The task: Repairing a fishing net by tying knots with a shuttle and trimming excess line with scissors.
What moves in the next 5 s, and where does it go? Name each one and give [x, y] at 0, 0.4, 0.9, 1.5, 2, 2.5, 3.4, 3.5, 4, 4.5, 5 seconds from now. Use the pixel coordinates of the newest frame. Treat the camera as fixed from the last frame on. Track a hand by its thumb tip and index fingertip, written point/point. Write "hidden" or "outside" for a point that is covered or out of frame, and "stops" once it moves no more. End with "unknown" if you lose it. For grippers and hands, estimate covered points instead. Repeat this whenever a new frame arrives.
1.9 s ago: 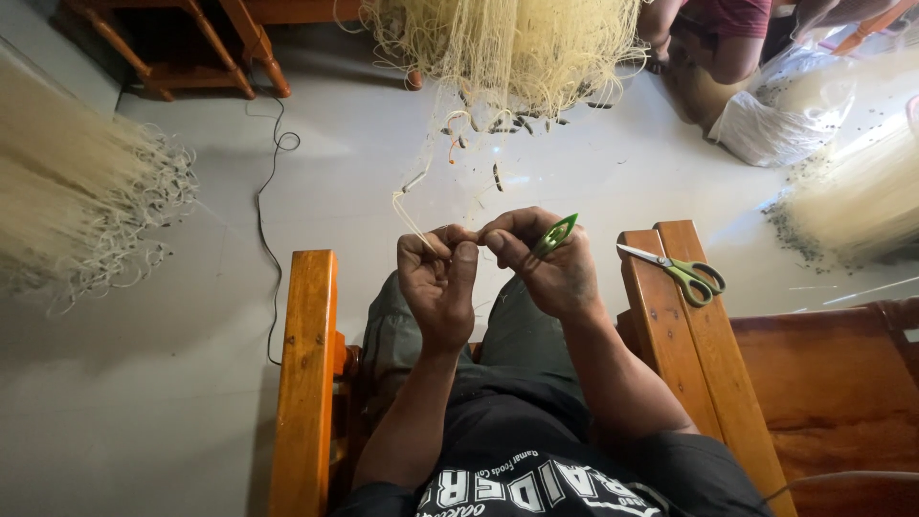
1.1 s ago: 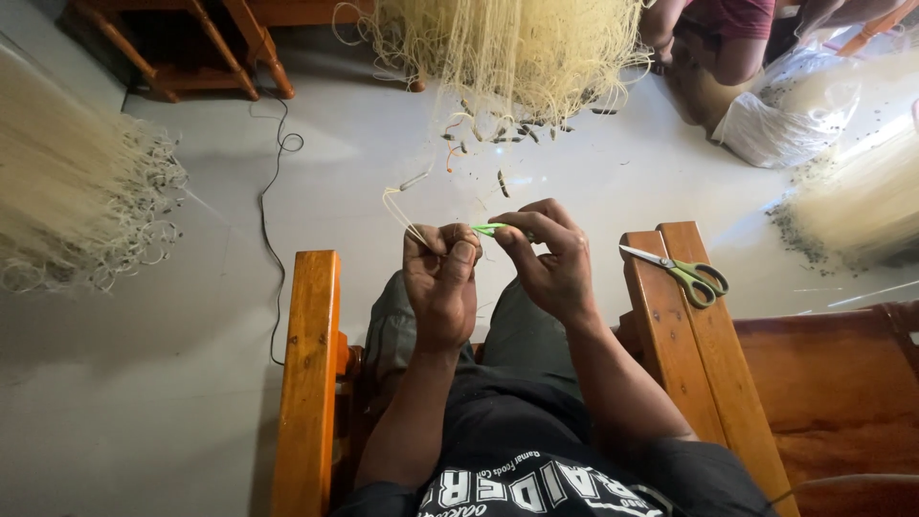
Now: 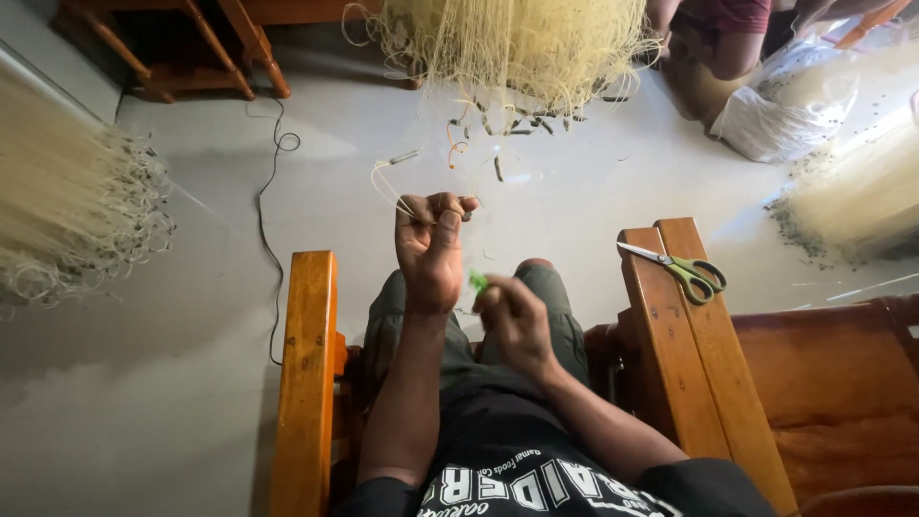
green netting shuttle: [480, 283] [493, 223] [554, 239] [512, 283] [493, 300] [480, 322] [503, 299] [520, 290] [511, 332] [515, 379] [538, 204]
pale yellow fishing net with weighted edge line: [500, 72] [507, 68] [498, 71] [490, 78] [488, 79] [487, 77] [490, 68] [485, 66] [478, 68] [489, 52] [492, 47]
left hand: [457, 212]/[431, 224] [472, 220]/[440, 234] [460, 209]/[437, 227] [436, 198]/[414, 215] [433, 201]/[409, 219] [420, 214]/[390, 231] [432, 219]/[407, 238] [421, 223]/[395, 238] [405, 221]/[384, 232] [425, 244]/[379, 237] [392, 207]/[380, 230]
right hand: [490, 291]/[477, 292] [508, 238]/[499, 223] [539, 243]/[530, 218] [499, 288]/[491, 306] [482, 306]/[479, 320] [470, 325]/[477, 348] [499, 309]/[501, 323] [513, 303]/[513, 319] [508, 352]/[524, 364] [518, 384]/[534, 390] [553, 205]/[538, 181]

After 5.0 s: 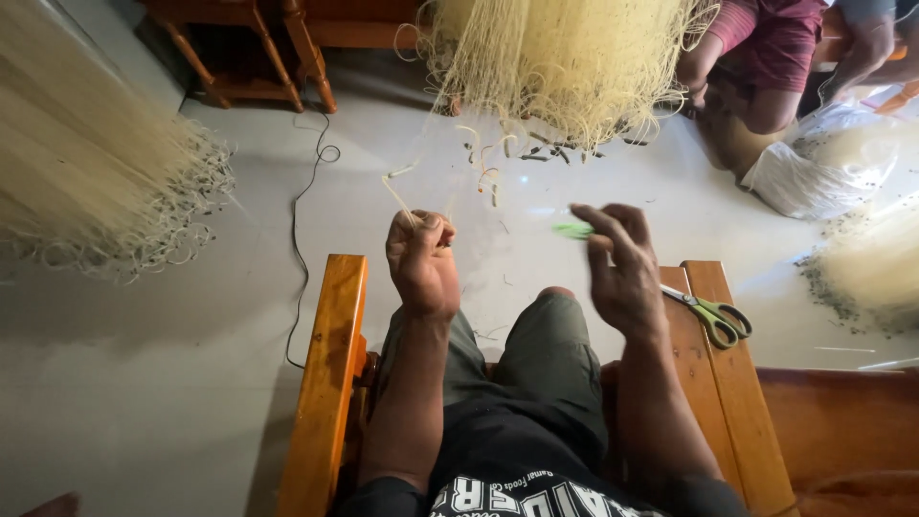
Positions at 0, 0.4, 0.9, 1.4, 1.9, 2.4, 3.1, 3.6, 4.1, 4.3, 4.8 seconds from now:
green netting shuttle: [576, 230] [499, 232] [503, 254] [608, 273] [541, 337] [544, 337] [654, 232] [486, 226] [462, 241] [667, 285] [554, 313]
left hand: [438, 220]/[424, 240] [454, 231]/[443, 250] [479, 223]/[470, 238] [416, 209]/[407, 228] [435, 211]/[410, 235] [438, 205]/[410, 232] [417, 206]/[412, 230] [429, 217]/[429, 241] [483, 227]/[467, 241] [467, 207]/[465, 230] [410, 199]/[414, 219]
right hand: [591, 232]/[577, 209] [512, 233]/[514, 218] [504, 258]/[498, 229] [589, 294]/[583, 288] [535, 357]/[532, 372] [543, 360]/[537, 361] [657, 254]/[642, 254] [509, 221]/[509, 214] [477, 246]/[475, 215] [613, 272]/[605, 259] [542, 330]/[541, 348]

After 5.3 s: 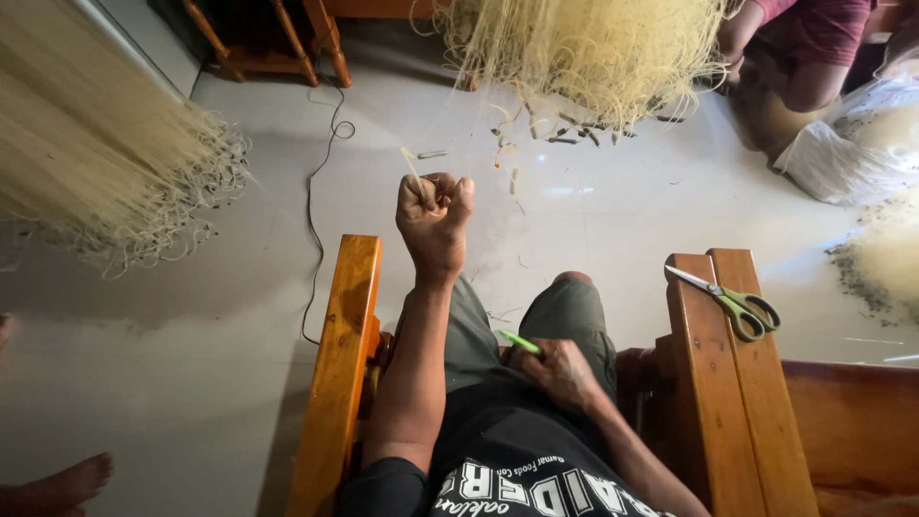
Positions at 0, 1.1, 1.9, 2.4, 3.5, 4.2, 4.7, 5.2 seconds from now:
green netting shuttle: [523, 343] [526, 218] [534, 245] [660, 254] [572, 466] [509, 215] [503, 259] [706, 282]
pale yellow fishing net with weighted edge line: [563, 72] [559, 73] [584, 57] [585, 55] [569, 60] [563, 65] stops
left hand: [468, 181]/[432, 212] [496, 246]/[466, 236] [547, 250]/[538, 215] [496, 209]/[483, 206] [469, 208]/[456, 218] [463, 214]/[457, 231] [492, 217]/[476, 233] [485, 220]/[464, 227]
right hand: [523, 359]/[535, 367] [551, 211]/[561, 205] [532, 253]/[533, 240] [651, 286]/[651, 265] [584, 482]/[553, 415] [529, 204]/[538, 196] [508, 295]/[506, 227] [724, 285]/[642, 225]

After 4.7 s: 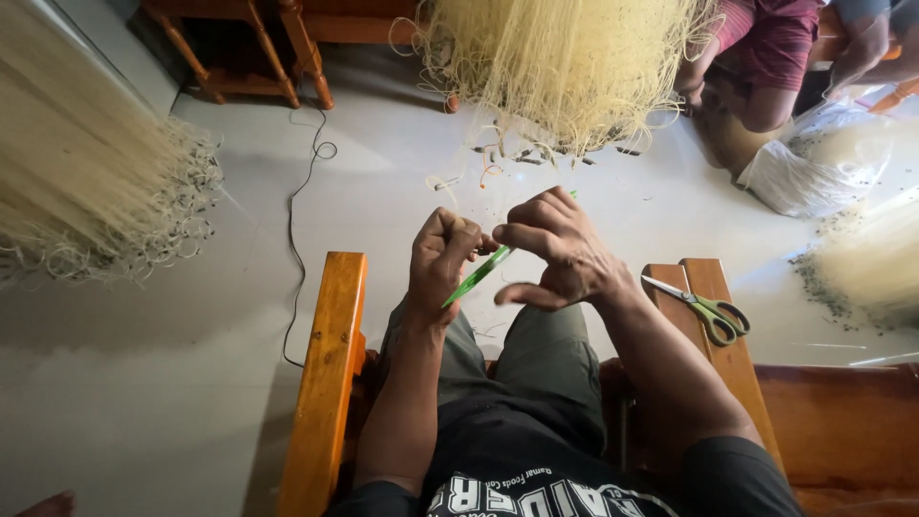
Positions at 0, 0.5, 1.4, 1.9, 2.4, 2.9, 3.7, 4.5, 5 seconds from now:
green netting shuttle: [488, 266] [678, 281] [674, 242] [504, 221] [533, 219] [533, 318] [586, 311] [516, 327] [490, 253]
pale yellow fishing net with weighted edge line: [546, 86] [545, 87] [536, 103] [531, 111] [532, 118] [538, 122] [553, 117] [547, 92] [546, 94]
left hand: [476, 227]/[461, 243] [470, 230]/[449, 237] [442, 238]/[433, 249] [442, 249]/[434, 263] [444, 251]/[434, 262] [457, 259]/[440, 270] [485, 253]/[471, 249] [486, 257]/[464, 249] [440, 237]/[441, 252]
right hand: [495, 301]/[490, 235] [694, 283]/[618, 230] [601, 236]/[588, 238] [484, 235]/[483, 238] [496, 211]/[492, 218] [488, 294]/[481, 296] [518, 284]/[507, 283] [505, 346]/[519, 301] [516, 253]/[514, 240]

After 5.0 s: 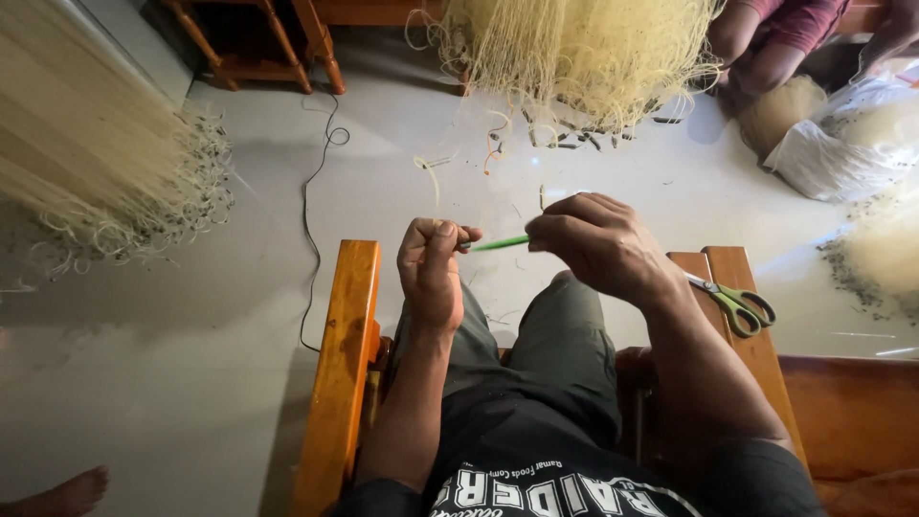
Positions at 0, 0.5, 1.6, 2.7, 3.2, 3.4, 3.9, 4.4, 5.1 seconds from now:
green netting shuttle: [503, 243] [516, 225] [520, 226] [597, 234] [695, 293] [643, 322] [576, 327] [585, 343] [524, 213]
pale yellow fishing net with weighted edge line: [563, 75] [563, 75] [574, 63] [558, 82] [561, 97] [557, 105] [562, 104] [554, 87] [556, 69]
left hand: [451, 226]/[453, 241] [460, 231]/[468, 249] [498, 225]/[498, 229] [435, 218]/[449, 227] [448, 231]/[452, 244] [462, 238]/[455, 251] [486, 233]/[464, 254] [452, 224]/[456, 242] [452, 224]/[462, 248]
right hand: [530, 243]/[528, 230] [533, 220]/[526, 217] [515, 253]/[552, 214] [588, 280]/[602, 234] [689, 284]/[656, 296] [620, 310]/[594, 323] [533, 329]/[518, 340] [547, 305]/[547, 303] [507, 223]/[522, 204]

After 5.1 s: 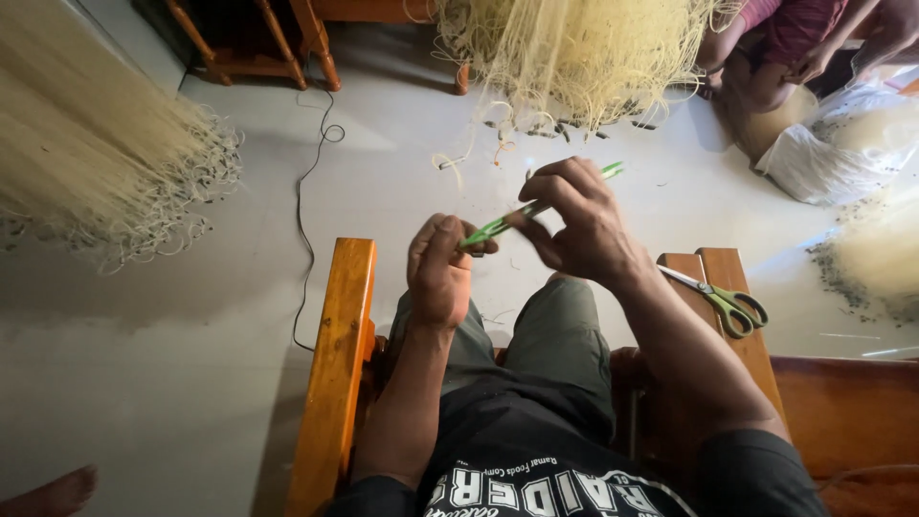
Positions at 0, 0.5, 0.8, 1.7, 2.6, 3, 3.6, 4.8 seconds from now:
green netting shuttle: [524, 213] [528, 267] [746, 274] [549, 339] [728, 291] [733, 289] [652, 267] [552, 256]
green-handled scissors: [719, 299] [719, 299] [719, 299] [719, 299] [715, 279] [720, 277] [644, 221] [523, 204]
pale yellow fishing net with weighted edge line: [557, 69] [558, 68] [554, 71] [547, 78] [556, 44] [569, 31] [571, 32] [557, 16]
left hand: [451, 223]/[461, 247] [496, 209]/[500, 224] [469, 207]/[475, 212] [459, 189]/[436, 211] [602, 266]/[601, 265] [579, 255]/[577, 253] [511, 228]/[502, 231] [480, 234]/[471, 233]
right hand: [507, 223]/[521, 203] [526, 265]/[516, 252] [781, 280]/[737, 269] [541, 344]/[550, 360] [722, 305]/[732, 298] [719, 311]/[743, 298] [628, 271]/[663, 239] [543, 248]/[543, 210]

